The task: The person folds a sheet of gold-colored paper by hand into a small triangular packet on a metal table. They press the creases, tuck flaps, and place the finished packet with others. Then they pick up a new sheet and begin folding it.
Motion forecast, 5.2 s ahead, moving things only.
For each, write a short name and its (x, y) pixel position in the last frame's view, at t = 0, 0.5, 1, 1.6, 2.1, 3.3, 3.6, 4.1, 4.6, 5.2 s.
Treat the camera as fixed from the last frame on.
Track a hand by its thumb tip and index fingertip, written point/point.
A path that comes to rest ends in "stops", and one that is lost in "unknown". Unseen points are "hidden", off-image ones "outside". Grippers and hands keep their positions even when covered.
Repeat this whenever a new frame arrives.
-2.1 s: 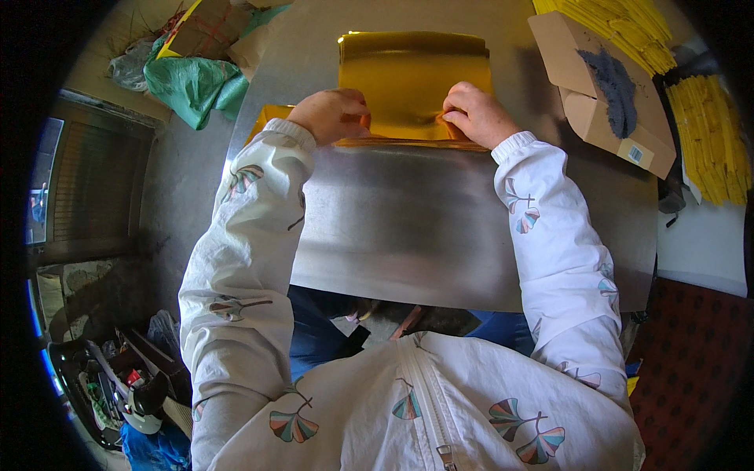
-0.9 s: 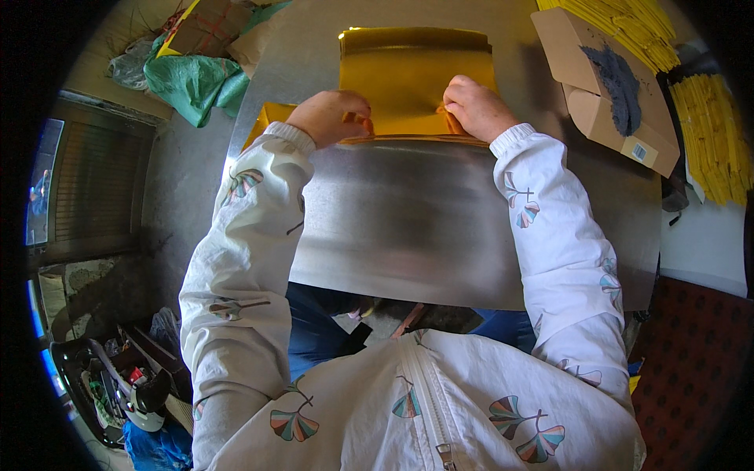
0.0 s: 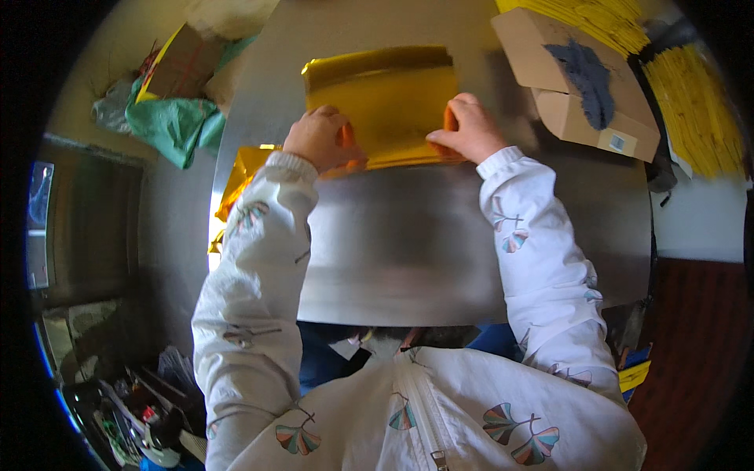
gold foil paper sheet with white back: (383, 108) (383, 108) (383, 103) (383, 105) (383, 106) (493, 272) (449, 259) (428, 259) (416, 252) (417, 254)
left hand: (356, 152)/(344, 128) (355, 149)/(343, 135) (402, 131)/(399, 122) (415, 122)/(415, 123) (415, 120)/(415, 120) (386, 307)/(352, 273) (390, 314)/(412, 302) (360, 287)/(361, 287) (341, 266)/(335, 266) (342, 258)/(334, 268)
right hand: (430, 134)/(452, 114) (457, 124)/(461, 125) (461, 123)/(463, 126) (457, 125)/(465, 127) (457, 118)/(463, 114) (433, 340)/(432, 335) (429, 322)/(424, 314) (505, 270)/(501, 263) (493, 243)/(497, 248) (497, 243)/(497, 250)

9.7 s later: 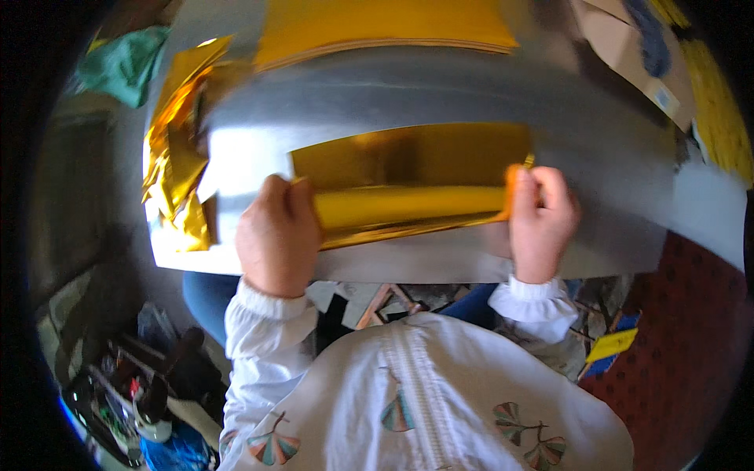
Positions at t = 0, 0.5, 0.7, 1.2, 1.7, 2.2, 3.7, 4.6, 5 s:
gold foil paper sheet with white back: (412, 183) (417, 178) (416, 177) (407, 171) (404, 162) (414, 163) (418, 159) (412, 180) (404, 173)
left hand: (303, 182)/(294, 204) (293, 180)/(285, 201) (293, 180)/(285, 200) (300, 174)/(277, 186) (346, 151)/(337, 136) (412, 177)/(416, 138) (421, 187)/(414, 133) (378, 259)/(393, 223) (359, 244)/(385, 221)
right hand: (520, 171)/(525, 185) (514, 172)/(519, 184) (515, 171)/(520, 181) (504, 161)/(506, 139) (442, 159)/(474, 148) (421, 163)/(482, 136) (394, 187)/(424, 129) (425, 202)/(430, 149) (490, 176)/(502, 131)

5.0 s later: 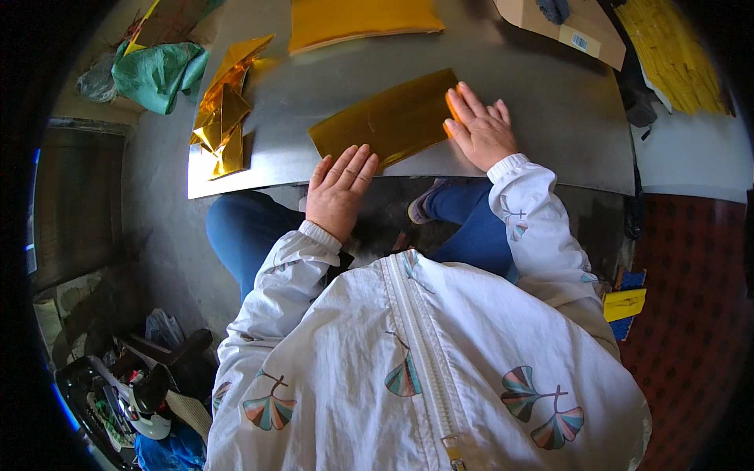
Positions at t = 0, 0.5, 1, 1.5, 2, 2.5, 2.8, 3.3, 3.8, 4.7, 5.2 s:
gold foil paper sheet with white back: (386, 122) (415, 125) (435, 122) (453, 114) (452, 111) (453, 109) (456, 108) (450, 97) stops
left hand: (356, 182)/(375, 155) (376, 181)/(389, 155) (376, 147)/(387, 137) (387, 114)/(392, 102) (400, 95)/(396, 93) (406, 87)/(390, 87) (411, 85)/(391, 82) (445, 129)/(458, 97) (484, 188)/(481, 132) (479, 191)/(476, 131) (479, 192)/(475, 130)
right hand: (451, 121)/(454, 91) (398, 182)/(395, 144) (447, 163)/(449, 140) (462, 159)/(464, 142) (476, 145)/(485, 145) (485, 143)/(495, 146) (487, 142)/(495, 144) (488, 142)/(497, 145) (490, 140)/(496, 146) (485, 142)/(492, 145) (489, 147)/(498, 149)

